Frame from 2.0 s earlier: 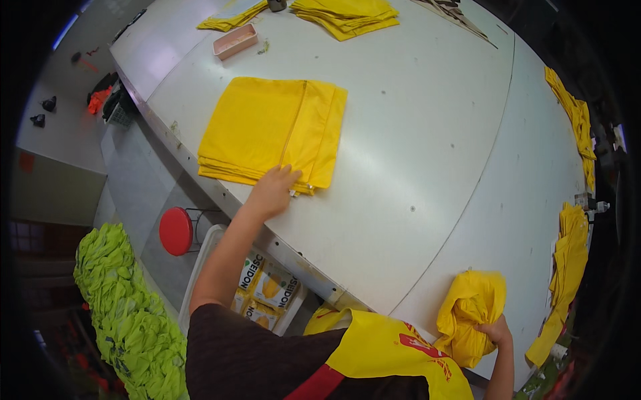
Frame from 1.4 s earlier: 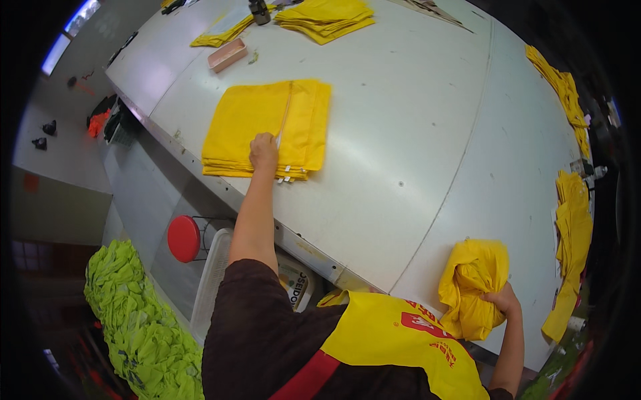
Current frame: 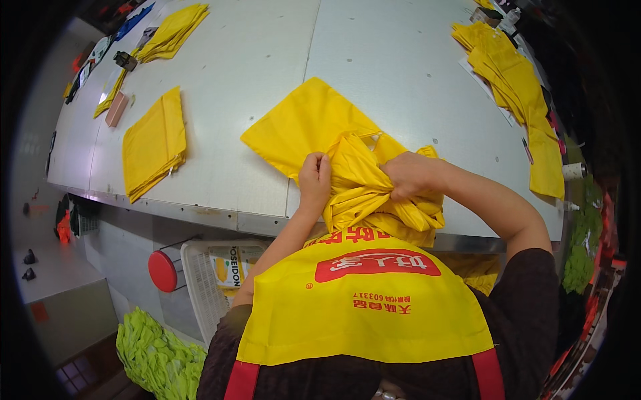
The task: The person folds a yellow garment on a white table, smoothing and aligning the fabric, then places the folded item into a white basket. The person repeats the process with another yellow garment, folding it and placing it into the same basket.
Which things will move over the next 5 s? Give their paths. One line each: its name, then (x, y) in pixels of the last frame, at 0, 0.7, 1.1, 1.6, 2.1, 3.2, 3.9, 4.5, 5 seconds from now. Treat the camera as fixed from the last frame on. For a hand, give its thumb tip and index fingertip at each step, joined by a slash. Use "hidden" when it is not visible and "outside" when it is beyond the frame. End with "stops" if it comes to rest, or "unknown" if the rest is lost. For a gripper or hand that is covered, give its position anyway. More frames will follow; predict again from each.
yellow raincoat: (376, 188) (381, 192) (390, 200) (396, 186) (394, 173) (385, 175) (384, 158) (386, 133) (379, 152)
yellow Poseidon zip pouch: (306, 125) (307, 124) (306, 127) (336, 95) (373, 72) (371, 118) (376, 104) (387, 103) (373, 109)
left hand: (325, 158)/(325, 160) (337, 168)/(336, 165) (344, 176)/(342, 174) (326, 188)/(324, 170) (356, 167)/(350, 152) (342, 217)/(338, 192) (357, 186)/(354, 172) (376, 174)/(374, 174) (353, 194)/(349, 203)
right hand: (396, 196)/(393, 179) (397, 193)/(395, 182) (393, 183)/(392, 170) (398, 150)/(386, 130) (406, 140)/(388, 126) (394, 120)/(398, 105) (404, 102)/(399, 92) (379, 161)/(381, 143) (368, 165)/(356, 156)

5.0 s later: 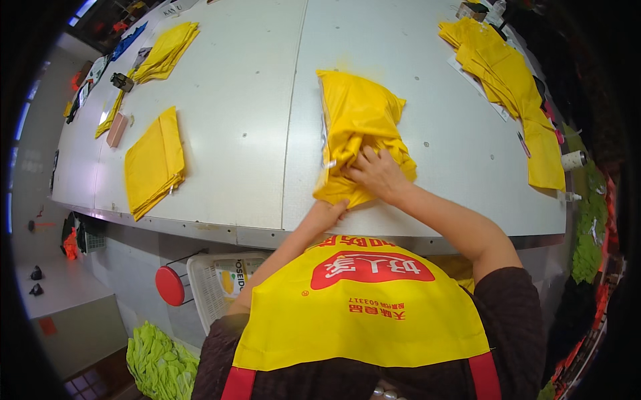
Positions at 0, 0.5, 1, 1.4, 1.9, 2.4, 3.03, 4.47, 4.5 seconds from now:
yellow raincoat: (369, 160) (396, 163) (405, 151) (403, 141) (426, 131) (429, 132) (425, 136) hidden hidden
yellow Poseidon zip pouch: (359, 118) (358, 115) (351, 108) (333, 113) (358, 117) (359, 112) (358, 113) (346, 116) (345, 117)
left hand: (346, 204)/(344, 212) (358, 135)/(352, 134) (369, 135)/(360, 136) (370, 135)/(368, 131) (399, 152)/(387, 154) (396, 149)/(384, 152) (391, 143)/(378, 145) (393, 147)/(397, 144) (389, 148)/(394, 144)
right hand: (358, 174)/(346, 166) (363, 160)/(360, 155) (342, 143)/(340, 138) (345, 149)/(344, 144) (358, 110)/(359, 107) (357, 106)/(359, 103) (352, 145)/(354, 139) (392, 150)/(395, 157) (392, 150)/(395, 158)

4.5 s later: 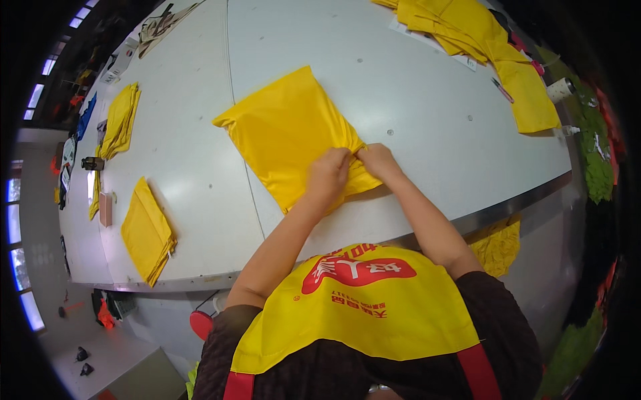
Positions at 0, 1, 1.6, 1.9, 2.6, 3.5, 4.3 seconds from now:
yellow raincoat: hidden (315, 200) (316, 197) (312, 196) (292, 193) (305, 204) (309, 204)
yellow Poseidon zip pouch: (292, 137) (298, 163) (292, 162) (288, 163) (280, 160) (286, 164) (286, 172)
left hand: (346, 155)/(349, 150) (286, 226)/(284, 215) (298, 223)/(294, 210) (287, 230)/(287, 218) (285, 231)/(278, 223) (309, 233)/(302, 229) (349, 217)/(346, 215)
right hand: (354, 150)/(362, 155) (355, 165)/(358, 148) (290, 206)/(290, 202) (283, 208)/(281, 197) (300, 181)/(280, 174) (310, 205)/(300, 205) (355, 199)/(348, 194)

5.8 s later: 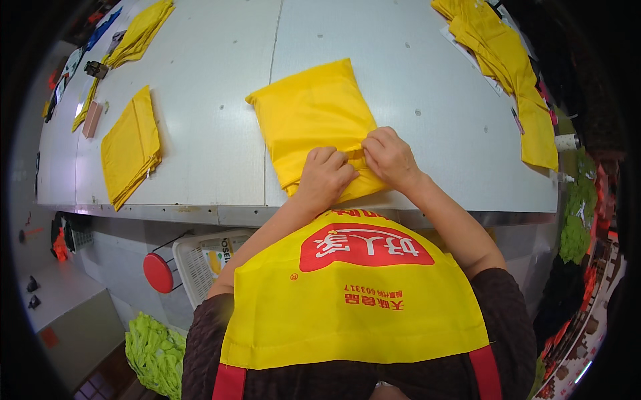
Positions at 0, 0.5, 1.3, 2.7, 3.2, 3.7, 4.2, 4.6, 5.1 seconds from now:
yellow Poseidon zip pouch: (316, 125) (321, 127) (323, 120) (331, 126) (330, 126) (333, 124) (333, 124) (338, 122) (346, 125)
left hand: (356, 173)/(349, 170) (350, 167)/(344, 165) (345, 157)/(342, 157) (309, 161)/(302, 151) (310, 194)/(305, 163) (312, 190)/(307, 163) (312, 173)/(308, 161) (313, 162)/(326, 160) (352, 171)/(350, 166)
right hand: (369, 150)/(369, 146) (373, 155)/(372, 149) (387, 144)/(389, 149) (323, 185)/(322, 174) (317, 183)/(318, 179) (322, 185)/(324, 183) (317, 188)/(310, 183) (341, 173)/(336, 163) (364, 180)/(359, 171)

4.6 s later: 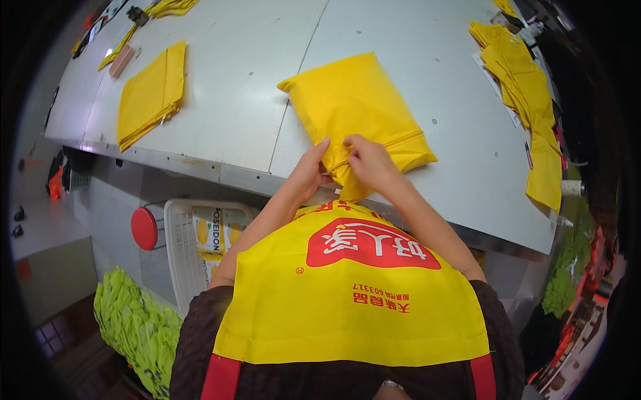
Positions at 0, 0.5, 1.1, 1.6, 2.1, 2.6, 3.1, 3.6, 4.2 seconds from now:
yellow Poseidon zip pouch: (356, 118) (363, 123) (371, 119) (371, 126) (329, 79) (252, 206) (225, 286) (239, 283) (239, 283)
left hand: (326, 140)/(338, 144) (361, 158)/(360, 154) (364, 169)/(361, 153) (345, 159)/(338, 150) (237, 179)/(233, 166) (214, 282)/(219, 285) (216, 337)/(216, 346) (247, 256)/(243, 253) (323, 167)/(319, 156)
right hand: (350, 156)/(347, 146) (371, 168)/(368, 158) (383, 167)/(381, 160) (401, 197)/(390, 159) (383, 149)/(381, 124) (219, 240)/(211, 220) (208, 290)/(198, 278) (248, 230)/(243, 226) (397, 213)/(399, 208)

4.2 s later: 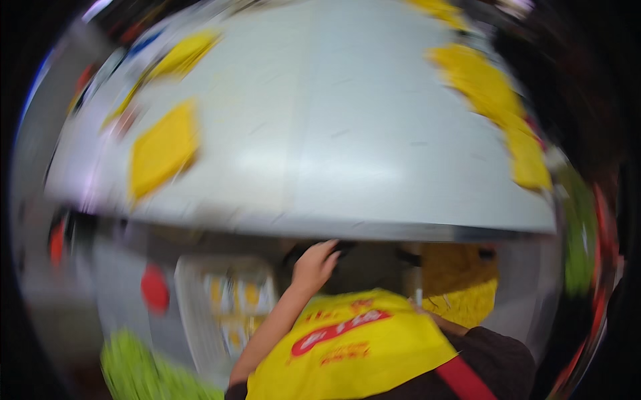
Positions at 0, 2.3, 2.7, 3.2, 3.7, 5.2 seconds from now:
yellow raincoat: hidden (479, 299) (479, 299) (486, 291) (545, 288) (251, 308)
left hand: (338, 256)/(335, 245) (534, 162)/(530, 86) (465, 217)/(470, 191) (474, 217)/(470, 190) (470, 219)/(472, 198) (119, 301)/(123, 235)

